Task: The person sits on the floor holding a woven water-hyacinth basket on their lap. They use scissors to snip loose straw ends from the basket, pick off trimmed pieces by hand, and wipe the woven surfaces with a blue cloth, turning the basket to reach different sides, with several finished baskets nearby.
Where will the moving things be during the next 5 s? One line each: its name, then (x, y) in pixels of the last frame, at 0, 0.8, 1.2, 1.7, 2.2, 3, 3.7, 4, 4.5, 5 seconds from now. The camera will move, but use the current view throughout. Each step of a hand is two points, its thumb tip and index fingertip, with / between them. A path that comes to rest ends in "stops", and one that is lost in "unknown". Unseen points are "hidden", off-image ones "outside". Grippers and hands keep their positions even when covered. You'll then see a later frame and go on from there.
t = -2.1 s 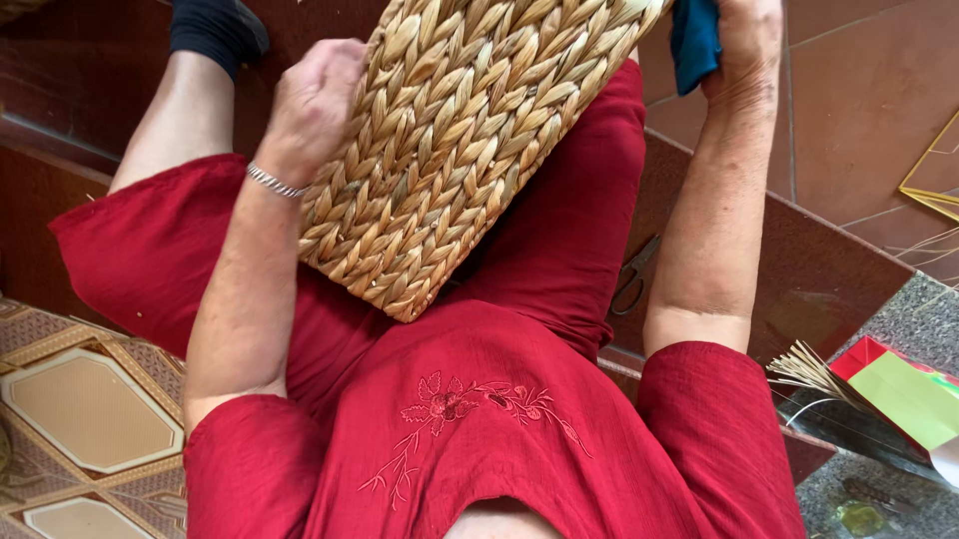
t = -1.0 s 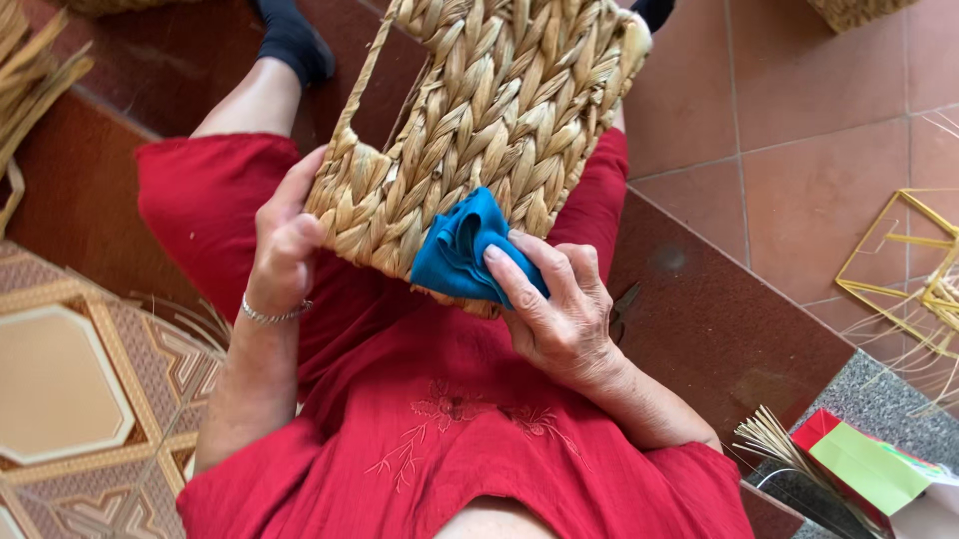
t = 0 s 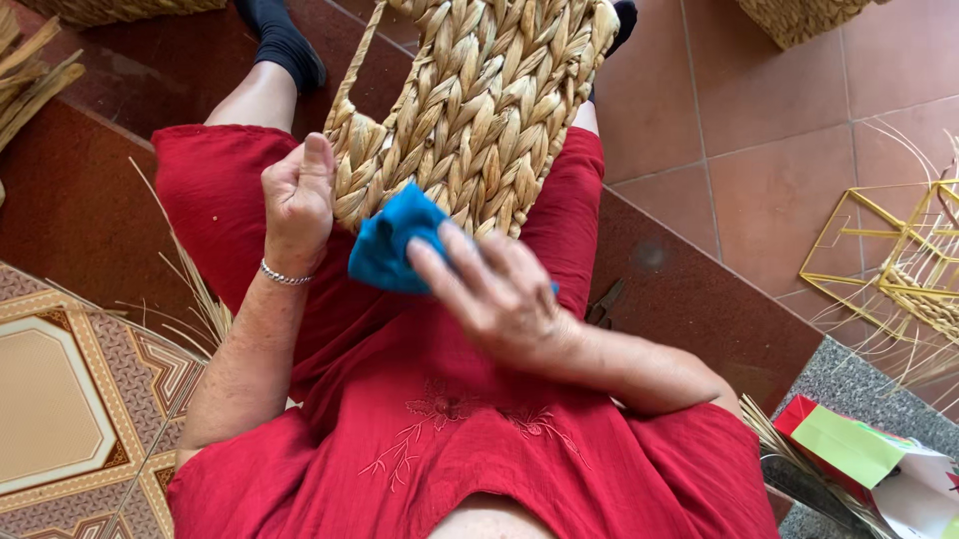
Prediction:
small woven basket with handle slots: (472, 112) (489, 100) (472, 139) (438, 89) (445, 91) (501, 25) (486, 35) (469, 41) (461, 36) (466, 63)
blue cloth: (402, 243) (396, 244) (548, 20) (391, 251) outside (511, 31) outside (484, 3) outside outside
left hand: (318, 134)/(332, 183) (351, 111)/(368, 145) (354, 121)/(371, 141) (300, 134)/(317, 166) (297, 130)/(307, 173) (397, 77)/(392, 73) (374, 77)/(382, 73) (378, 93)/(402, 83) (395, 33)/(420, 61) (400, 61)/(423, 99)
right hand: (452, 266)/(429, 233) (454, 268)/(416, 240) (581, 54)/outside (454, 262)/(422, 233) (580, 17)/outside (560, 87)/(554, 11) (520, 53)/outside (522, 54)/outside (541, 32)/outside outside

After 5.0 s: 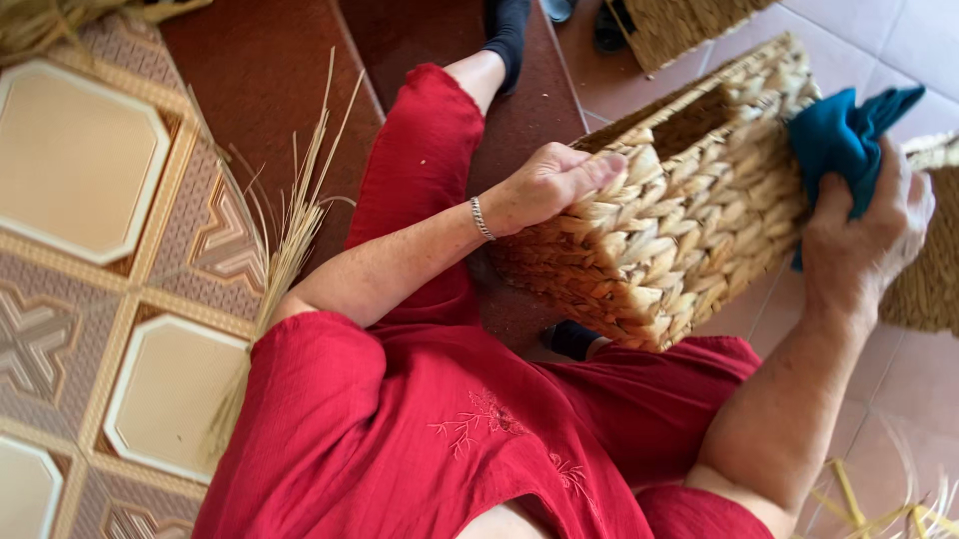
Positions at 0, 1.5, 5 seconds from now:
small woven basket with handle slots: (659, 202) outside (880, 532)
blue cloth: (842, 142) outside (730, 364)
left hand: (610, 165)/(602, 200) outside unknown
right hand: (842, 200)/(882, 156) outside (741, 358)/(731, 360)

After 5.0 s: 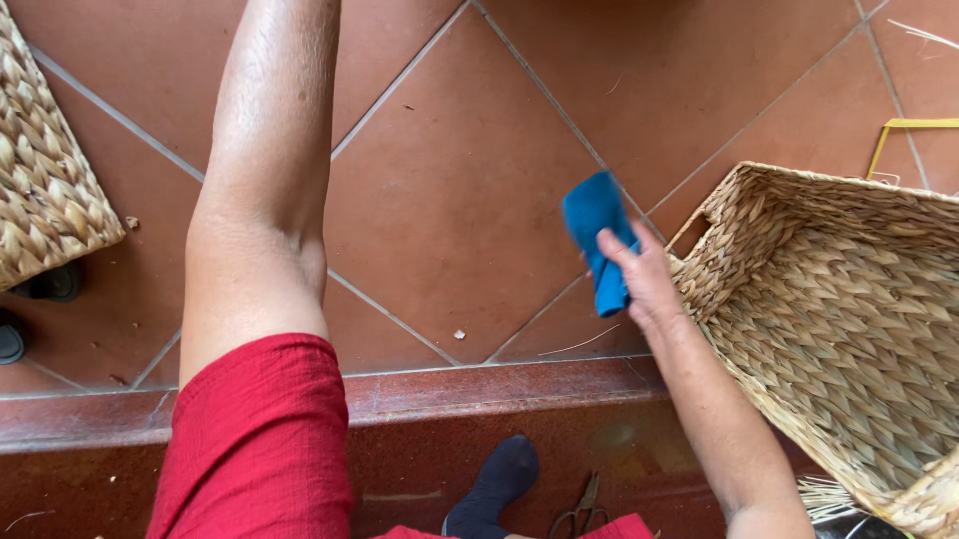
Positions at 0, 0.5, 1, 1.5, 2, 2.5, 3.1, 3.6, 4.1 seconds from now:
blue cloth: (599, 232) (781, 196) (808, 193) (611, 388) (548, 525) outside outside outside outside
large woven basket: hidden (830, 36) (904, 25) (793, 155) (630, 112) (514, 160) (461, 136) (370, 374) (409, 450)
rectangular woven basket: hidden (625, 79) (648, 92) (452, 168) (359, 267) (275, 335) (275, 335) hidden hidden
rectangular woven basket: hidden (500, 56) (512, 70) (445, 204) hidden hidden (442, 360) stops
right hand: (595, 226)/(601, 207) (891, 147)/(931, 95) (880, 164)/(932, 111) (659, 276)/(680, 258) (582, 374)/(588, 338) outside unknown

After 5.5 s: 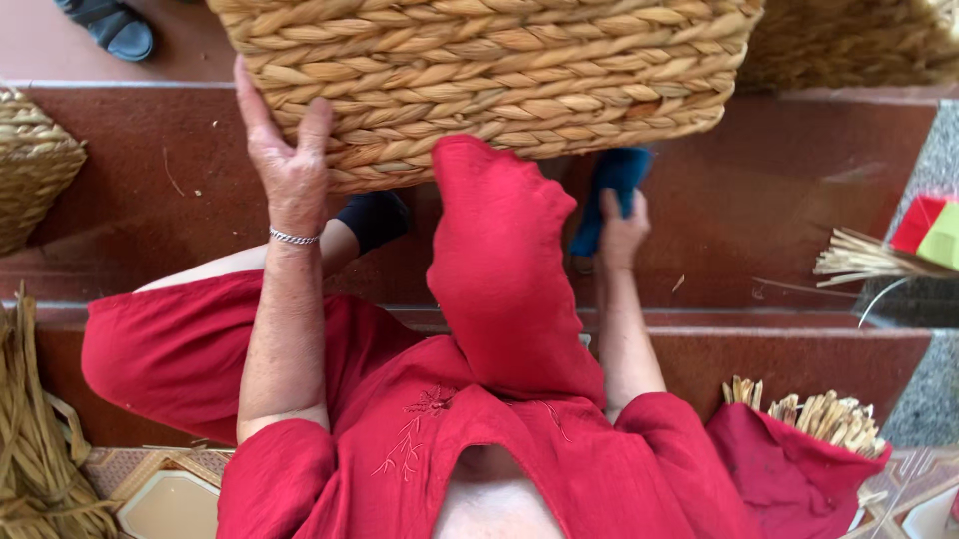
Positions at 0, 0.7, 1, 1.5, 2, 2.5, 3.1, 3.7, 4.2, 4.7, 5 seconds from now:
blue cloth: (611, 192) (553, 186) stops
large woven basket: (487, 75) (474, 90) (501, 80) (515, 55) (518, 65) (514, 59) (522, 50) (520, 9) (536, 14) (501, 41) (478, 57)
dark metal scissors: (606, 220) (606, 220) (605, 230) (610, 223) (695, 182) (500, 69) (560, 57) (604, 65) (711, 171) (638, 233) (643, 246)
left hand: (325, 105)/(246, 55) (366, 105)/(363, 96) (402, 86)/(397, 73) (444, 31)/(447, 21) (402, 24)/(412, 25) (411, 21)/(411, 28) (263, 3)/(273, 20) (253, 24)/(236, 19) outside outside outside
right hand: (609, 175)/(628, 161) (589, 258)/(616, 241) (602, 242)/(626, 221) (595, 235)/(627, 218) (650, 206)/(724, 136) (516, 118)/(498, 32) (561, 98)/(591, 9) (598, 105)/(647, 20) (710, 159)/(757, 134) (622, 236)/(659, 215) (728, 133)/(735, 105)

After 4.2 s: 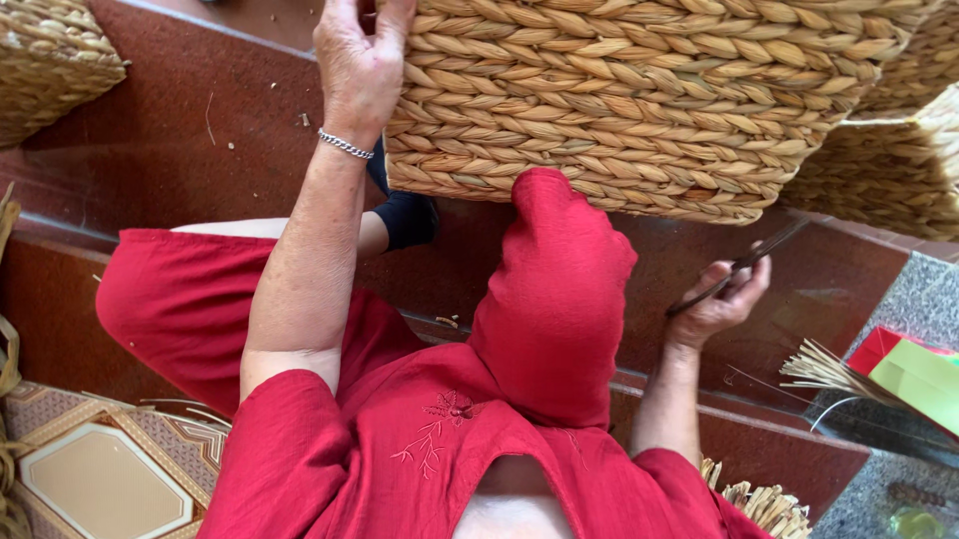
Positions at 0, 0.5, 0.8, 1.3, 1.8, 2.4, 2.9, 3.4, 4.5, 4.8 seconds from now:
blue cloth: (620, 249) (620, 249) (620, 249) (620, 249) (620, 249) (620, 249) (620, 249) hidden (498, 191) (379, 171)
large woven basket: (629, 97) (595, 111) (574, 118) (567, 103) (419, 111) (359, 165) (398, 188) (400, 186) (275, 234) (380, 184)
dark metal scissors: (734, 269) (636, 303) (648, 317) (648, 317) hidden hidden hidden hidden hidden hidden
left hand: outside outside outside outside (99, 181)/(107, 121) (151, 279)/(123, 211) (215, 202)/(200, 179) (217, 196)/(210, 184) (471, 308)/(353, 221) (366, 209)/(288, 160)
right hand: (727, 257)/(768, 247) (618, 301)/(655, 291) (747, 240)/(750, 216) (821, 171)/(822, 127) (802, 99)/(765, 25) (682, 120)/(609, 112) (682, 103)/(665, 86) (642, 214)/(661, 194) (500, 178)/(487, 83) (546, 136)/(576, 72)

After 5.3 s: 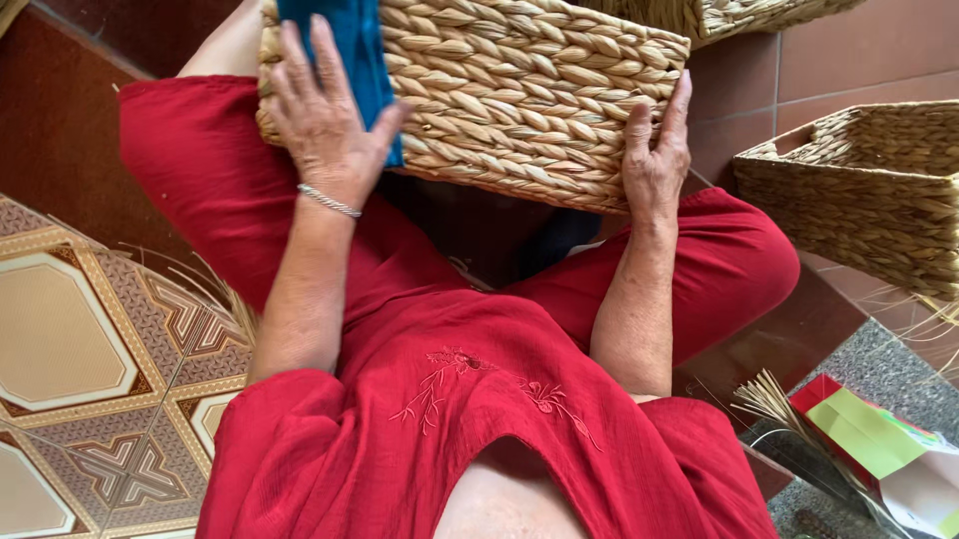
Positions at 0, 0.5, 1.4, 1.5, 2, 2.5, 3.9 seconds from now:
blue cloth: (348, 67) (603, 86) (618, 96) (659, 122) (254, 90) (616, 135) (430, 101)
large woven basket: (487, 93) (453, 99) (458, 108) (464, 103) (482, 122) (478, 110) (445, 133)
left hand: (402, 108)/(312, 24) (577, 150)/(579, 101) (586, 153)/(605, 96) (632, 167)/(649, 118) (270, 105)/(202, 60) (572, 170)/(595, 125) (436, 143)/(414, 88)
right hand: (639, 106)/(687, 70) (678, 125)/(660, 96) (726, 136)/(673, 105) (741, 132)/(688, 100) (724, 140)/(668, 104) (739, 135)/(678, 102) (723, 161)/(666, 117)

